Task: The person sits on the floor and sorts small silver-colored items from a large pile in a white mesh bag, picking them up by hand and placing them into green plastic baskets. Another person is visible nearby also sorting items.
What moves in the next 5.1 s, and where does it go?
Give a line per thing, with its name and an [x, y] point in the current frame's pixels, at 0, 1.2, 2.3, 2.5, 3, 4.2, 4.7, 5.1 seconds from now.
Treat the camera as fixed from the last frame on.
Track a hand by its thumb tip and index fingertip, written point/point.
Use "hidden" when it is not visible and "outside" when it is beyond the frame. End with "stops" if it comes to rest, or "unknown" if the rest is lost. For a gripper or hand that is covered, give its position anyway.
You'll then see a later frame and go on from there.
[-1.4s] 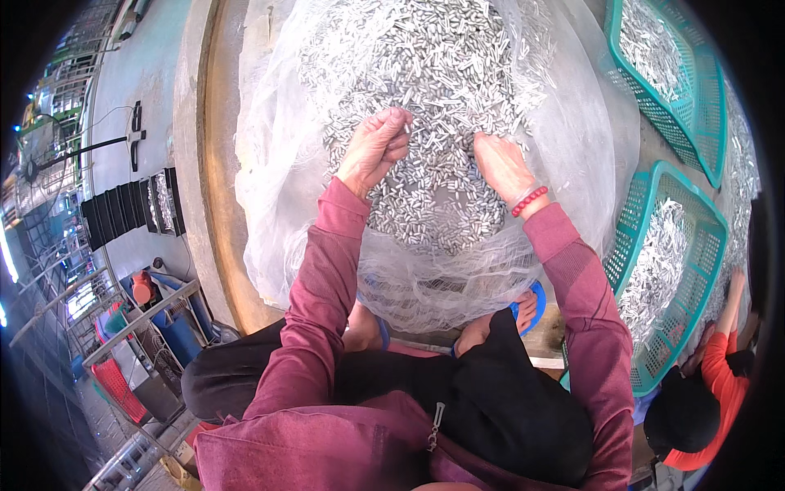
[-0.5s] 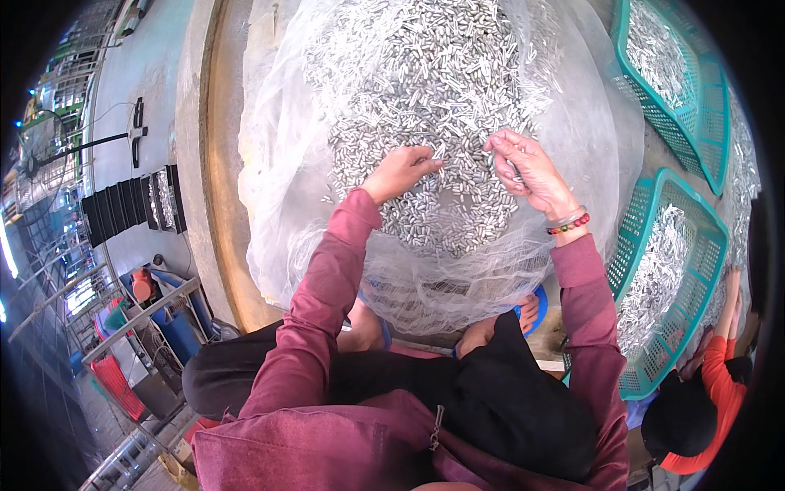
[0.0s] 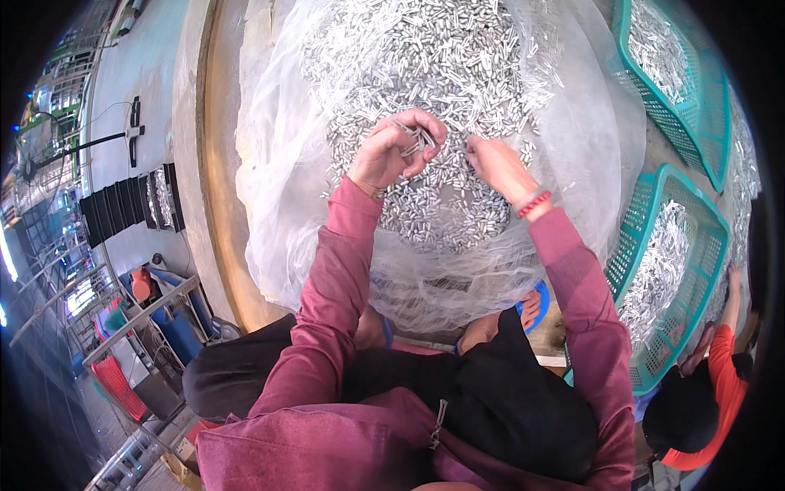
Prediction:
left hand: [415, 126]/[424, 138] [450, 159]/[443, 157] [463, 185]/[450, 177] [462, 184]/[449, 180] [442, 145]/[443, 138] [468, 187]/[458, 182] [438, 146]/[438, 139] [463, 141]/[459, 137]
right hand: [475, 150]/[478, 147] [475, 164]/[482, 158] [477, 159]/[480, 154] [481, 159]/[482, 154] [545, 116]/[509, 125] [694, 277]/[709, 268] [511, 160]/[495, 152] [509, 187]/[511, 171]

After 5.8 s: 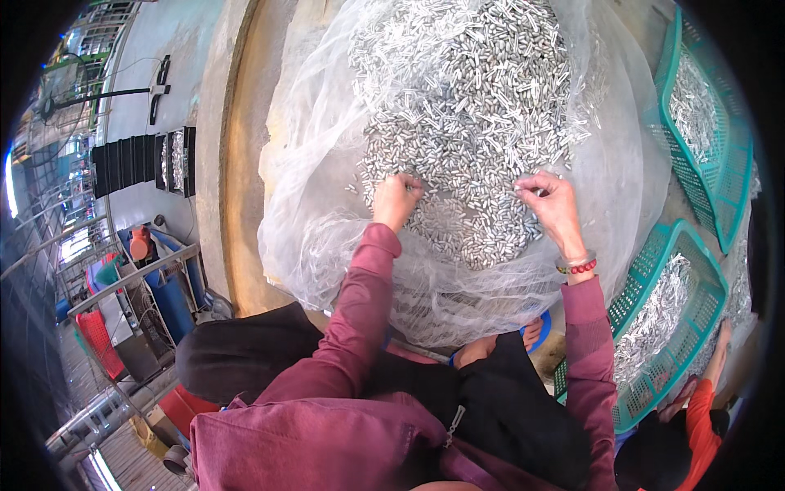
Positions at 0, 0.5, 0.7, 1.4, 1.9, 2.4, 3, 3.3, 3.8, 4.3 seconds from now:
handful of small silver pieces: hidden hidden hidden hidden [453, 154] [449, 151] [445, 147] [469, 136] [473, 134] [476, 156]
handful of small silver pieces: hidden [549, 173] hidden hidden hidden [520, 204] [563, 214] [593, 223] [562, 216] hidden
left hand: [422, 188]/[417, 184] [514, 206]/[514, 194] [461, 179]/[462, 164] [450, 169]/[439, 168] [445, 135]/[459, 151] [486, 180]/[478, 174] [464, 139]/[473, 145] [483, 148]/[486, 149] [486, 143]/[481, 141] [474, 163]/[484, 165]
right hand: [522, 192]/[518, 185] [544, 175]/[544, 168] [558, 181]/[563, 175] [502, 186]/[494, 172] [509, 187]/[520, 179] [509, 207]/[514, 207] [550, 187]/[546, 200] [596, 203]/[589, 228] [562, 193]/[554, 215] [527, 187]/[528, 184]

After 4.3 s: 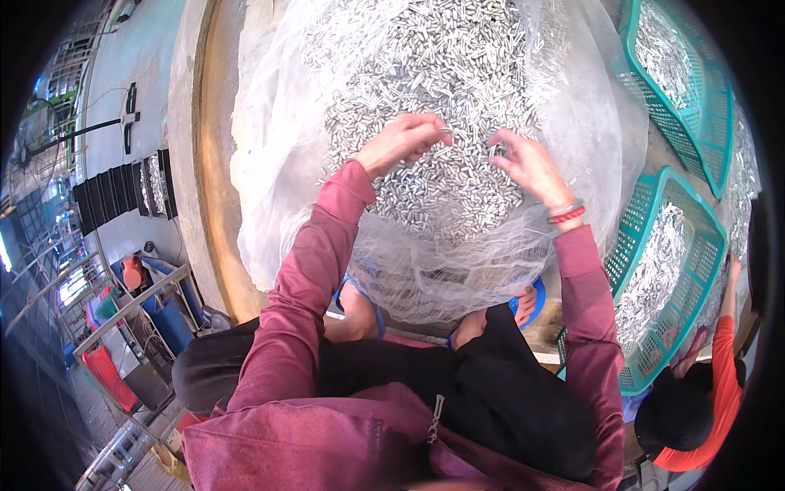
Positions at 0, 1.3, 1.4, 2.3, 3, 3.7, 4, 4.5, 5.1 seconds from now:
handful of small silver pieces: [439, 130] [439, 146] [425, 123] [413, 128] hidden hidden hidden hidden hidden
handful of small silver pieces: hidden hidden [531, 173] hidden [546, 160] [530, 164] [525, 166] [516, 168] [524, 164]
left hand: [438, 137]/[449, 138] [447, 149]/[442, 148] [437, 132]/[441, 136] [431, 131]/[429, 134] [437, 127]/[441, 129] [472, 148]/[471, 143] [475, 139]/[467, 139] [491, 132]/[497, 125] [403, 131]/[374, 105]
right hand: [498, 154]/[499, 151] [505, 149]/[502, 149] [519, 143]/[514, 149] [474, 160]/[478, 158] [554, 126]/[543, 156] [497, 118]/[486, 101] [502, 135]/[496, 125] [534, 150]/[513, 139] [522, 137]/[517, 148]

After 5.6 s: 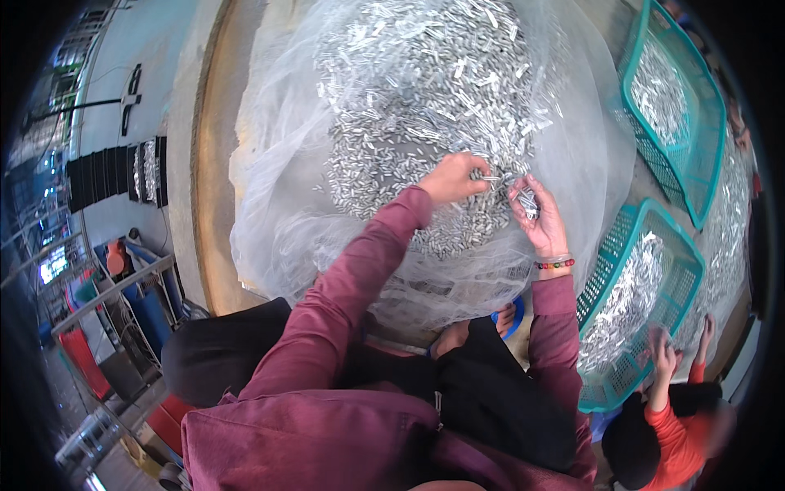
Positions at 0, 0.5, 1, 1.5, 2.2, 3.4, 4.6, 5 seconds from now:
handful of small silver pieces: [480, 176] [442, 155] [426, 167] hidden hidden [441, 164] hidden hidden
handful of small silver pieces: [527, 201] [530, 208] [533, 217] [534, 213] [536, 207] [508, 199] [659, 352] hidden
left hand: [482, 183]/[485, 173] [455, 163]/[450, 168] [443, 178]/[454, 172] [456, 185]/[452, 179] [453, 172]/[450, 164] [451, 178]/[444, 172] [440, 219]/[434, 205] [448, 192]/[442, 188]
right hand: [529, 178]/[514, 178] [500, 184]/[504, 180] [532, 190]/[531, 202] [486, 184]/[490, 180] [533, 180]/[523, 192] [508, 171]/[496, 173] [677, 347]/[675, 319] [645, 333]/[644, 329]

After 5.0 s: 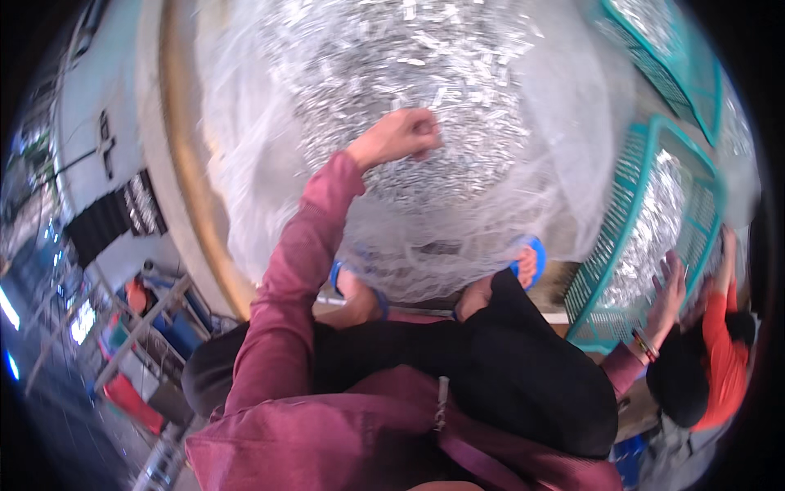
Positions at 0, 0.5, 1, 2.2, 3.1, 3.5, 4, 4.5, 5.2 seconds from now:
handful of small silver pieces: hidden [411, 110] hidden hidden hidden [397, 95] [420, 94] [419, 98] [418, 115]
handful of small silver pieces: hidden hidden hidden [517, 136] hidden hidden hidden [540, 140] [539, 139]
left hand: [436, 143]/[429, 140] [425, 123]/[423, 116] [414, 135]/[397, 135] [449, 126]/[443, 114] [452, 140]/[437, 133] [405, 77]/[415, 90] [446, 105]/[431, 101] [425, 88]/[437, 90] [416, 91]/[434, 110]
right hand: [677, 265]/[674, 260] [569, 147]/[565, 136] [485, 141]/[477, 131] [505, 113]/[502, 113] [505, 109]/[506, 121] [467, 117]/[472, 111] [501, 124]/[490, 120] [530, 105]/[522, 118] [469, 121]/[477, 121]

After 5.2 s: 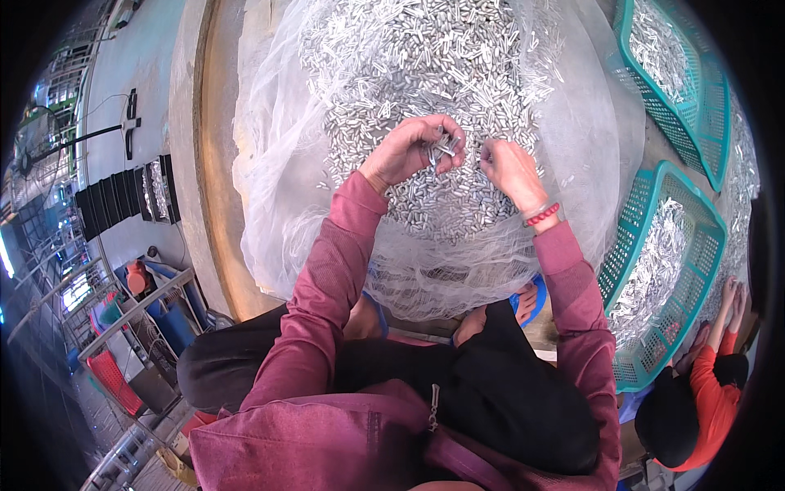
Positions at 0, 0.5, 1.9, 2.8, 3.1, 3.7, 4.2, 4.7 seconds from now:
handful of small silver pieces: [442, 145] hidden [434, 143] [435, 140] [438, 150] [426, 127] [435, 137] hidden
handful of small silver pieces: [549, 178] [549, 178] hidden [576, 196] [565, 194] [549, 192] [573, 190] hidden
left hand: [443, 122]/[456, 142] [473, 160]/[470, 152] [455, 132]/[463, 134] [444, 104]/[447, 130] [468, 129]/[461, 142] [447, 139]/[445, 138] [441, 120]/[452, 131] [478, 157]/[472, 151]
right hand: [487, 156]/[493, 157] [532, 150]/[531, 162] [504, 158]/[510, 156] [588, 180]/[577, 204] [544, 182]/[538, 191] [521, 187]/[528, 190] [575, 172]/[568, 178] [523, 164]/[522, 158]

